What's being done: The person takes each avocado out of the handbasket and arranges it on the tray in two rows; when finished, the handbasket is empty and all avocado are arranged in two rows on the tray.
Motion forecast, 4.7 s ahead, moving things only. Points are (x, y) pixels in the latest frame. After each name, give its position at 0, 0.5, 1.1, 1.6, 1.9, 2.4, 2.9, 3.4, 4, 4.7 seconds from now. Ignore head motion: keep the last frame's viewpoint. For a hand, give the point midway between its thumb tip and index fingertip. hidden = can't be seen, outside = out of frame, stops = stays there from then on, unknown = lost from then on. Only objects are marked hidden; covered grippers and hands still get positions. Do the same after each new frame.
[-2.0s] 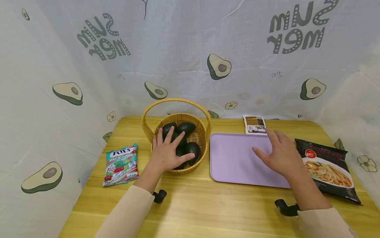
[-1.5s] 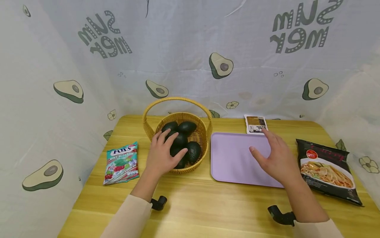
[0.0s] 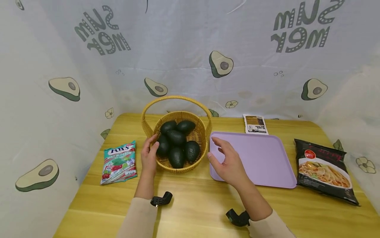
dark green avocado: (176, 138) (176, 138) (176, 138) (176, 136) (176, 136) (175, 134) (175, 130) (181, 130) (205, 137) (225, 126)
right hand: (217, 147) (198, 144) (182, 133) (179, 135) (180, 136) (179, 134) (180, 129) (188, 131) (214, 139) (237, 125)

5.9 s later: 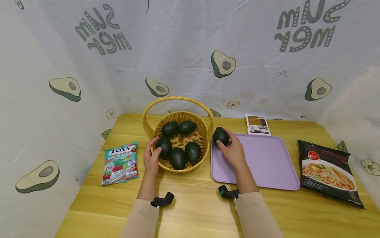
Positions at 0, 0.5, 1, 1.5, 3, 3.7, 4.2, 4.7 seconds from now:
dark green avocado: (192, 152) (192, 152) (192, 152) (192, 152) (192, 152) (189, 150) (183, 147) (180, 145)
right hand: (229, 136) (228, 137) (228, 137) (233, 133) (190, 145) (188, 141) (186, 142) (183, 144)

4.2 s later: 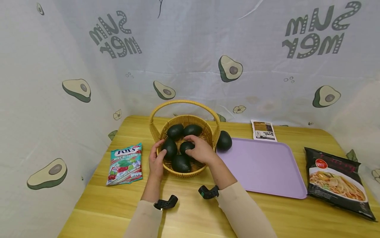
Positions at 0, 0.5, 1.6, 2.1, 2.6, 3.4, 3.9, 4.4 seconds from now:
dark green avocado: (189, 149) (186, 148) (187, 140) (198, 142) (216, 138) (243, 135) (249, 139) (252, 143)
right hand: (191, 145) (188, 147) (193, 140) (206, 142) (225, 139) (253, 133) (258, 136) (260, 140)

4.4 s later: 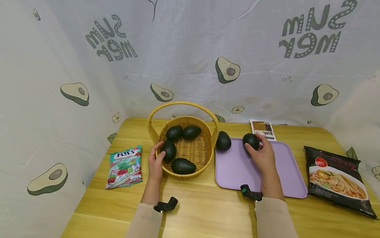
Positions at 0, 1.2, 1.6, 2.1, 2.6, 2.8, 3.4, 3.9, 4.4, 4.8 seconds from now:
right hand: (259, 140) (261, 140) (262, 140) (261, 141) (263, 140) (264, 140) (265, 131) (253, 131) (221, 140) (200, 150)

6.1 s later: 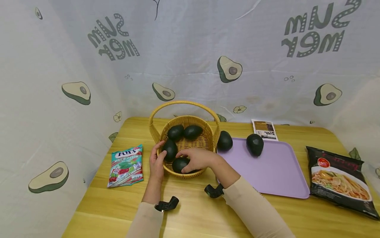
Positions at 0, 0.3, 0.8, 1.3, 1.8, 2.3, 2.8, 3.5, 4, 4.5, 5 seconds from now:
dark green avocado: (182, 165) (182, 164) (189, 158) (205, 156) (226, 158) (252, 153) (274, 142) (286, 145) stops
right hand: (185, 166) (185, 164) (192, 158) (209, 157) (232, 159) (259, 153) (282, 141) (295, 140) (296, 142) (296, 141) (291, 134)

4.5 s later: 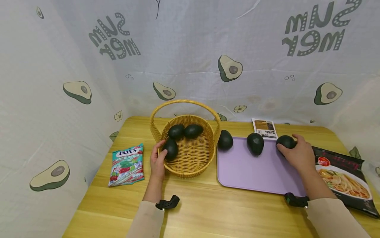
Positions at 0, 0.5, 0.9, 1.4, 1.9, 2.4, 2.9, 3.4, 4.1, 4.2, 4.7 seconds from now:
dark green avocado: (171, 149) (171, 149) (171, 149) (171, 149) (171, 149) (171, 149) (171, 149) (170, 148) (171, 146) (172, 146) (177, 136)
right hand: (297, 140) (291, 133) (272, 134) (231, 153) (203, 154) (184, 149) (177, 144) (174, 144) (176, 145) (176, 144) (182, 134)

